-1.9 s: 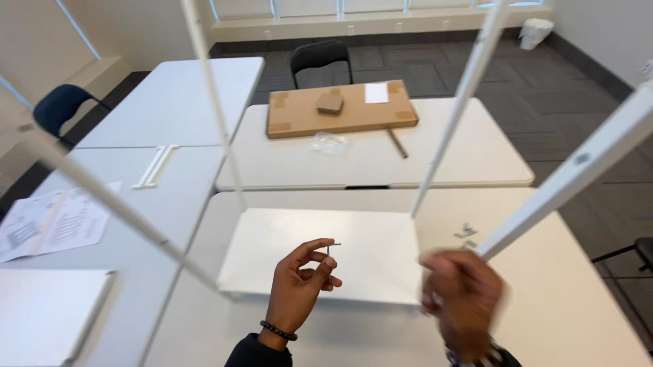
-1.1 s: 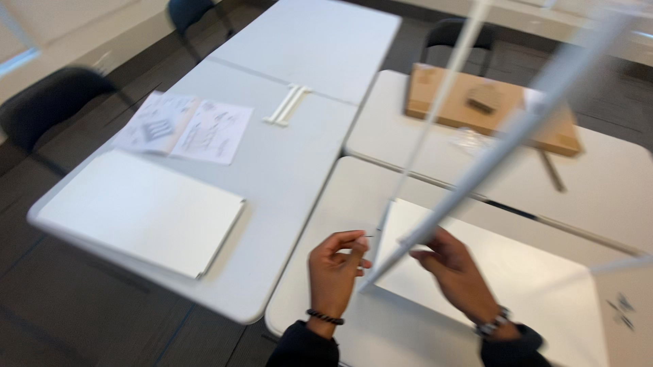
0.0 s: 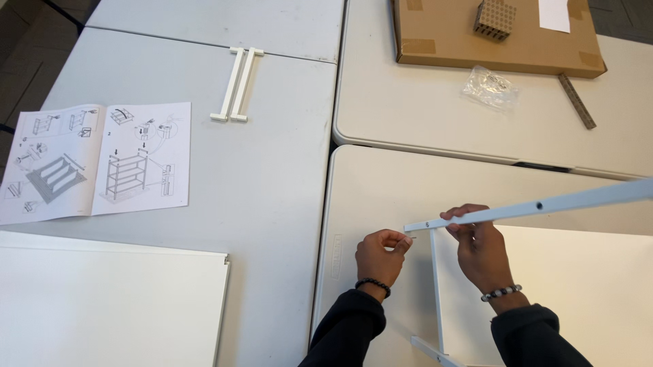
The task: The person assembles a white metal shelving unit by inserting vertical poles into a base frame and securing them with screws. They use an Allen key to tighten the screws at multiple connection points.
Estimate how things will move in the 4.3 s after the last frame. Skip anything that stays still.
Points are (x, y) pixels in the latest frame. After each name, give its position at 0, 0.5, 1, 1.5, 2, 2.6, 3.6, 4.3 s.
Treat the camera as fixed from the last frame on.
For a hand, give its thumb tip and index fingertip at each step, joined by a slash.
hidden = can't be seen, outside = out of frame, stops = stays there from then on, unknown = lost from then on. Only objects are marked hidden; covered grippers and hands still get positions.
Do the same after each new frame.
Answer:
small silver Allen key: (408, 239) (416, 225) (421, 233) (426, 223) (428, 206) (434, 224) (423, 228) (424, 225)
left hand: (406, 240)/(405, 241) (415, 227)/(416, 226) (418, 229)/(419, 228) (421, 223)/(421, 227) (422, 220)/(418, 203) (432, 231)/(427, 228) (428, 247)/(425, 226) (421, 246)/(422, 226)

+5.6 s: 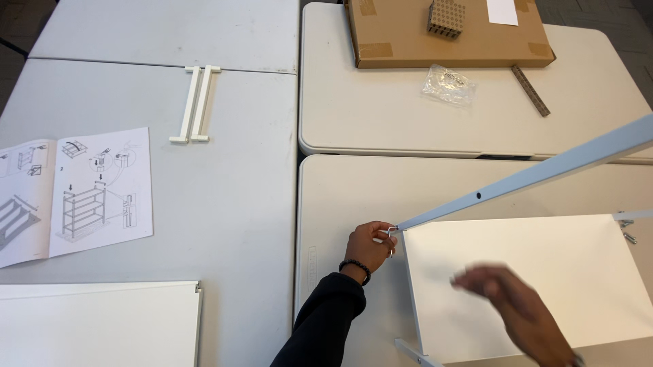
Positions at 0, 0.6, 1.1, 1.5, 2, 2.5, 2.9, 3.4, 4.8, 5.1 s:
small silver Allen key: (390, 238) (392, 234) (392, 234) (392, 234) (392, 234) (389, 219) (391, 219) (383, 220) outside outside
left hand: (392, 240)/(393, 229) (421, 360)/(420, 351) (415, 338)/(412, 340) (415, 338)/(412, 339) (383, 245)/(381, 238) (393, 233)/(395, 223) (393, 230)/(394, 219) (390, 220)/(387, 207) (409, 356)/(410, 354) (413, 353)/(410, 353)
right hand: (483, 283)/(466, 272) outside/(441, 354) (444, 351)/(430, 347) (444, 347)/(431, 345) (443, 253)/(442, 230) (417, 198)/(417, 200) (419, 197)/(418, 199) (416, 201)/(418, 197) (443, 359)/(428, 354) (442, 358)/(427, 346)

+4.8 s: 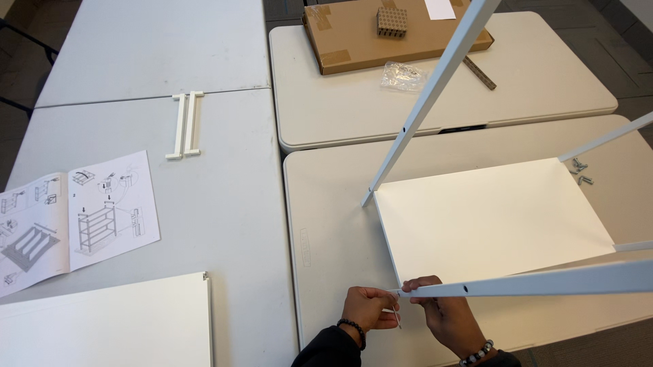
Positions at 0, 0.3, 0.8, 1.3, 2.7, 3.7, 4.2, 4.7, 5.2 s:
small silver Allen key: (396, 315) (395, 312) (387, 302) (381, 292) (393, 305) (390, 294) (392, 296) (391, 310) (619, 344)
left hand: (397, 299)/(398, 299) (400, 297)/(399, 298) (387, 292)/(400, 300) (389, 288)/(396, 294) (393, 292)/(401, 296) (403, 309)/(404, 283) (398, 310)/(405, 284) (394, 297)/(393, 295) (568, 318)/(556, 316)
right hand: (425, 294)/(411, 292) (424, 295)/(410, 286) (422, 290)/(407, 284) (419, 289)/(406, 282) (422, 290)/(408, 283) (422, 289)/(410, 282) (424, 290)/(413, 284) (418, 288)/(408, 280) (577, 338)/(563, 335)

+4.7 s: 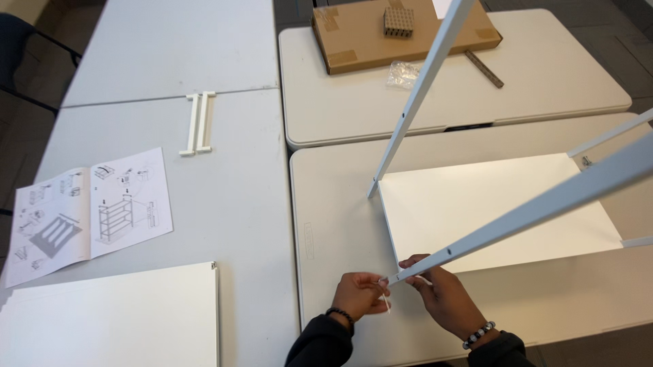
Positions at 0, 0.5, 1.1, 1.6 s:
small silver Allen key: (385, 296) (543, 308) outside (634, 248)
left hand: (391, 286)/(389, 285) (556, 307)/(546, 305) outside (607, 287)/(592, 276)
right hand: (413, 277)/(404, 270) (565, 326)/(552, 323) outside (638, 259)/(634, 263)

